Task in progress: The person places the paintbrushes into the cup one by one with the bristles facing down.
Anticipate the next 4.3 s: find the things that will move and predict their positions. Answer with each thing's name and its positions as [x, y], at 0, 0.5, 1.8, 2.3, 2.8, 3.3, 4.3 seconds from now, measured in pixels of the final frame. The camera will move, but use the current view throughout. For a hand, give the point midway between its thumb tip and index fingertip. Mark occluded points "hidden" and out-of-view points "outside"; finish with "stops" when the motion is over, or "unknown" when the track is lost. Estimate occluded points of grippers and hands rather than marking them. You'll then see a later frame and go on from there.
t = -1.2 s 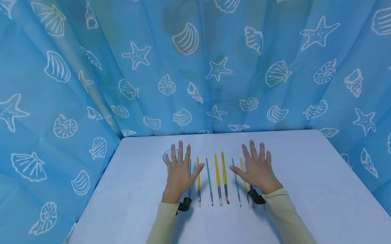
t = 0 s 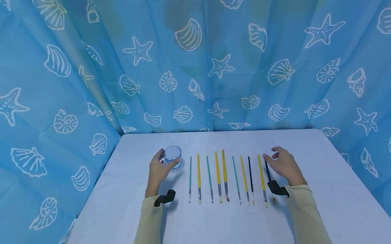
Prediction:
dark blue paintbrush: [269, 176] [269, 176] [270, 177] [271, 167] [259, 155] [239, 141] [207, 131]
right hand: [268, 152] [269, 161] [269, 168] [272, 157] [263, 146] [244, 134] [213, 127]

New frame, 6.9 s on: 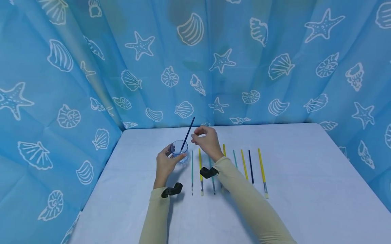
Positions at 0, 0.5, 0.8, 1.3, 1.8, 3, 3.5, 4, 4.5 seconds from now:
thick yellow paintbrush: [263, 174] [263, 174] [263, 174] [263, 174] [263, 174] [262, 173] [259, 166] [255, 157] [246, 149]
right hand: [196, 133] [219, 131] [238, 132] [260, 144] [262, 156] [261, 163] [260, 153] [258, 146] [251, 139]

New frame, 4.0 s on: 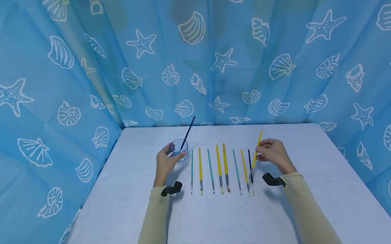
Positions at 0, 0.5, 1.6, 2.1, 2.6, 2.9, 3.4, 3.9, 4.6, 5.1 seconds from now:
thick yellow paintbrush: [255, 157] [246, 148] [227, 136] [217, 130] [205, 128] [200, 127] [194, 132] [191, 135] [187, 137] [187, 137]
right hand: [257, 146] [251, 139] [232, 129] [222, 124] [211, 122] [205, 122] [199, 125] [197, 129] [202, 129] [221, 130]

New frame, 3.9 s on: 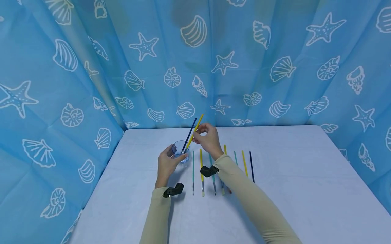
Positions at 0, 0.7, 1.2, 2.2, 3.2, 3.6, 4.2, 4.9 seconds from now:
dark blue paintbrush: [252, 173] [252, 173] [252, 173] [252, 173] [252, 173] [253, 173] [259, 173] [259, 163]
right hand: [198, 130] [203, 130] [222, 131] [254, 149] [252, 159] [252, 162] [256, 163] [257, 155]

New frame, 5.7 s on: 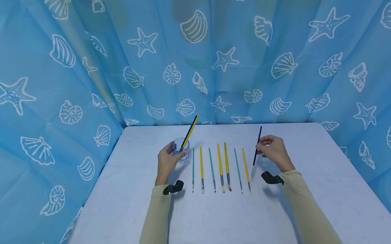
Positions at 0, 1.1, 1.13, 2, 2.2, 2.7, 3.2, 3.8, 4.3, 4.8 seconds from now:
dark blue paintbrush: [256, 152] [238, 137] [237, 137] [220, 130] [216, 128] [204, 127] [195, 132] [193, 135] [189, 138] [189, 138]
right hand: [258, 142] [242, 131] [241, 131] [226, 125] [221, 124] [210, 122] [202, 125] [199, 129] [198, 132] [205, 130]

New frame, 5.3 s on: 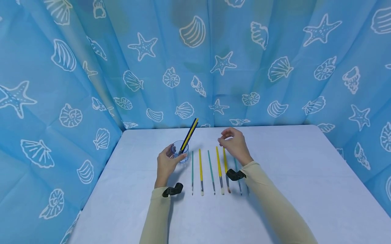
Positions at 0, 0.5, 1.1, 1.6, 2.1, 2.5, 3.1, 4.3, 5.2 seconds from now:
thin yellow paintbrush: [246, 172] [246, 172] [246, 172] [246, 172] [248, 173] [247, 173] [244, 168] [229, 143] [216, 132]
right hand: [222, 136] [236, 143] [242, 155] [243, 158] [243, 162] [243, 161] [244, 153] [235, 132] [223, 124]

